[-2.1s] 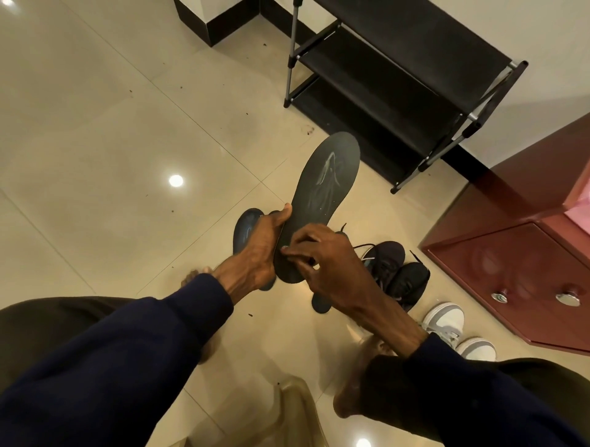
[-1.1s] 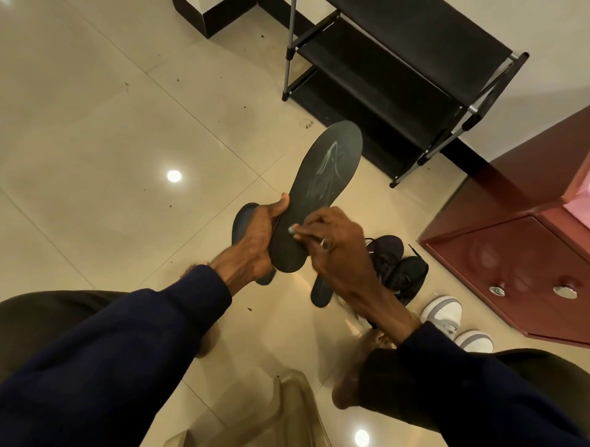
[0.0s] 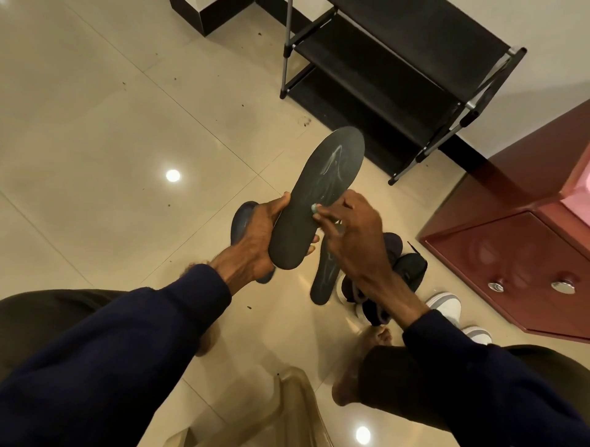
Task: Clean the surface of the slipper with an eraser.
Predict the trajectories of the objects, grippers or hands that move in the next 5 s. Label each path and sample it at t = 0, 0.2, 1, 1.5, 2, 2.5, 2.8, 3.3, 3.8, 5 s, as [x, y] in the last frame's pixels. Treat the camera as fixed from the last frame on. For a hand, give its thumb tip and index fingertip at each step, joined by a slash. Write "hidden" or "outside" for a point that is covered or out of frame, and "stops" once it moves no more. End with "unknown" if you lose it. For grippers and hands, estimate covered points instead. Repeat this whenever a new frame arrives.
dark grey insole: [313, 195] [315, 196] [308, 190] [316, 198] [318, 202] [313, 202] [310, 201] [313, 202] [314, 201] [315, 208]
small teal eraser: [317, 209] [288, 237] [306, 219] [300, 219] [281, 237] [312, 216] [282, 248] [322, 209] [291, 227] [275, 243]
left hand: [288, 196]/[311, 213] [289, 199]/[310, 214] [281, 195]/[307, 212] [290, 201]/[310, 215] [290, 206]/[307, 218] [288, 207]/[310, 221] [281, 204]/[304, 216] [287, 204]/[312, 219] [287, 205]/[305, 218] [288, 211]/[299, 223]
right hand: [308, 220]/[310, 215] [300, 229]/[300, 224] [310, 223]/[311, 217] [300, 227]/[301, 218] [290, 240]/[291, 231] [313, 220]/[314, 212] [292, 245]/[293, 240] [323, 213]/[325, 206] [290, 242]/[291, 234] [286, 249]/[284, 238]

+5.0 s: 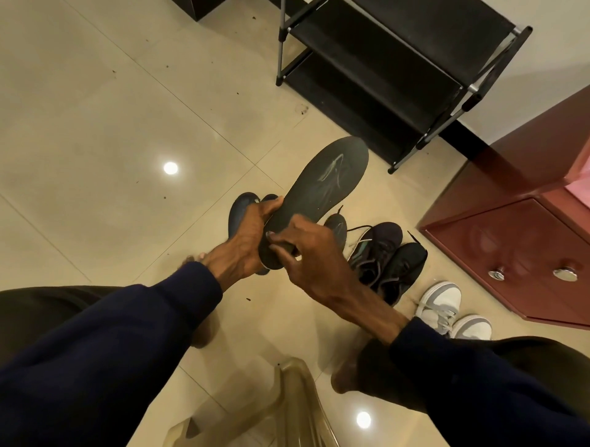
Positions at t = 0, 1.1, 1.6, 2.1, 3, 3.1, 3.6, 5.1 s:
dark grey insole: [312, 198] [306, 184] [310, 187] [309, 182] [312, 192] [309, 195] [307, 184] [306, 203]
small teal eraser: [271, 235] [269, 234] [287, 218] [299, 211] [272, 230] [302, 204] [299, 215] [318, 198]
left hand: [284, 201]/[296, 214] [275, 190]/[300, 206] [281, 194]/[303, 208] [277, 189]/[303, 203] [283, 199]/[298, 209] [286, 202]/[304, 214] [274, 192]/[300, 205] [288, 193]/[316, 209]
right hand: [283, 241]/[280, 230] [272, 249]/[272, 240] [301, 217]/[303, 210] [299, 217]/[303, 211] [283, 234]/[284, 223] [305, 209]/[307, 199] [291, 234]/[293, 229] [320, 204]/[319, 190]

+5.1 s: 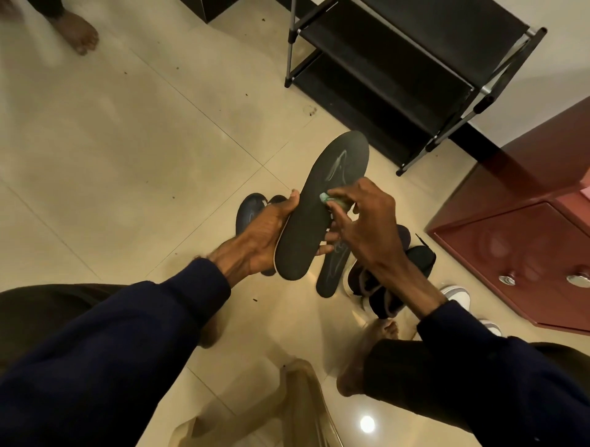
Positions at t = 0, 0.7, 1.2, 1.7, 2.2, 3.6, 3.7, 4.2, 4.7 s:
dark grey insole: [316, 204] [318, 198] [311, 215] [306, 218] [306, 217] [314, 228] [311, 229] [310, 222] [314, 216]
small teal eraser: [328, 199] [305, 215] [330, 198] [304, 216] [290, 229] [345, 189] [332, 197] [334, 190] [335, 178]
left hand: [298, 194]/[326, 210] [297, 195]/[324, 209] [294, 194]/[323, 212] [288, 188]/[315, 204] [296, 194]/[317, 210] [300, 191]/[329, 221] [301, 192]/[326, 216] [301, 187]/[326, 215] [307, 179]/[333, 209]
right hand: [330, 206]/[329, 191] [317, 214]/[314, 203] [333, 205]/[331, 193] [303, 231]/[299, 218] [297, 239]/[292, 227] [346, 193]/[345, 183] [326, 209]/[325, 198] [333, 199]/[334, 186] [340, 182]/[340, 172]

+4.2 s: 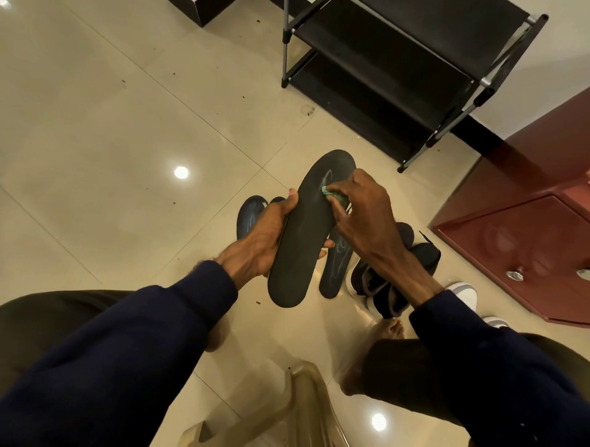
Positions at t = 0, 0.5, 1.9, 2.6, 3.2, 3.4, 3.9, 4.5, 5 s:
dark grey insole: [307, 226] [310, 219] [406, 185] [455, 129] [461, 98] [431, 112] [370, 136] [328, 128] [352, 123]
small teal eraser: [330, 192] [331, 180] [433, 161] [478, 103] [467, 70] [440, 79] [381, 101] [338, 89] [367, 85]
left hand: [296, 191]/[323, 218] [301, 183]/[330, 212] [407, 151]/[430, 181] [443, 88]/[484, 118] [445, 51]/[477, 82] [417, 63]/[448, 103] [346, 107]/[382, 125] [312, 100]/[340, 118] [341, 92]/[365, 111]
right hand: [330, 202]/[330, 188] [336, 184]/[336, 173] [432, 163]/[433, 156] [478, 107]/[477, 94] [474, 73]/[467, 64] [448, 81]/[443, 71] [381, 103]/[380, 93] [338, 92]/[339, 80] [367, 87]/[368, 76]

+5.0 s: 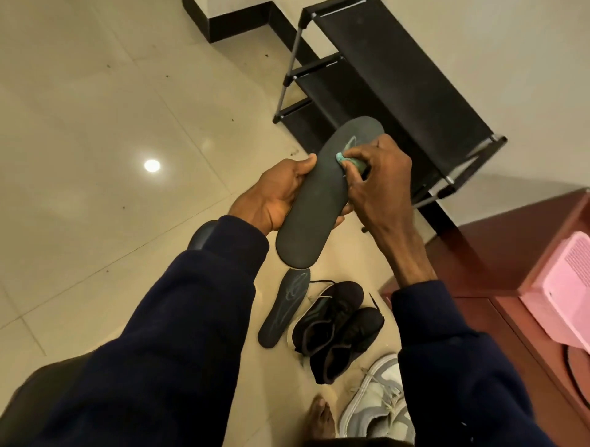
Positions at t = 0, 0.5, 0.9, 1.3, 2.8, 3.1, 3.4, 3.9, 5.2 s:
dark grey insole: [324, 191] [381, 221] [397, 246] [354, 281] [265, 247] [260, 246] [270, 249] [272, 242] [287, 252]
small teal eraser: [346, 160] [413, 198] [436, 236] [411, 268] [301, 223] [323, 222] [340, 229] [286, 237] [353, 226]
left hand: [319, 160]/[339, 183] [389, 191]/[403, 220] [397, 213]/[412, 243] [363, 237]/[378, 278] [290, 211]/[299, 246] [286, 210]/[293, 245] [296, 213]/[302, 251] [293, 205]/[302, 243] [300, 212]/[313, 248]
right hand: [345, 162]/[348, 152] [414, 201]/[416, 194] [433, 236]/[437, 229] [408, 269]/[410, 260] [298, 230]/[306, 219] [305, 228]/[313, 219] [335, 229]/[346, 223] [294, 240]/[302, 231] [350, 229]/[358, 225]

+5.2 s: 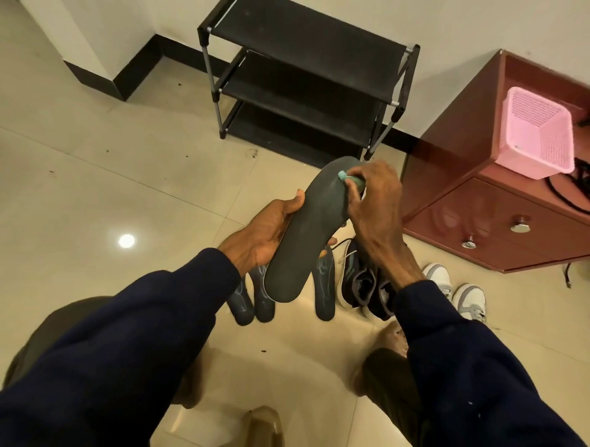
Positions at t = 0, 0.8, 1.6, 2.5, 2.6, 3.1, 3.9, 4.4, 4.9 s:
dark grey insole: [311, 227] [280, 257] [301, 265] [307, 265] [301, 264] [298, 259] [299, 251] [301, 253] [303, 240]
small teal eraser: [348, 178] [283, 248] [325, 232] [368, 203] [330, 219] [325, 217] [305, 239] [335, 228] [309, 241]
left hand: [304, 190]/[327, 213] [278, 212]/[307, 240] [306, 225]/[328, 252] [306, 224]/[328, 252] [303, 223]/[325, 250] [299, 219]/[324, 246] [296, 212]/[322, 239] [297, 217]/[323, 240] [292, 209]/[312, 230]
right hand: [347, 182]/[350, 175] [279, 253]/[280, 242] [325, 238]/[325, 229] [358, 209]/[361, 204] [327, 224]/[330, 216] [332, 217]/[336, 209] [316, 238]/[319, 229] [336, 232]/[341, 225] [299, 255]/[303, 245]

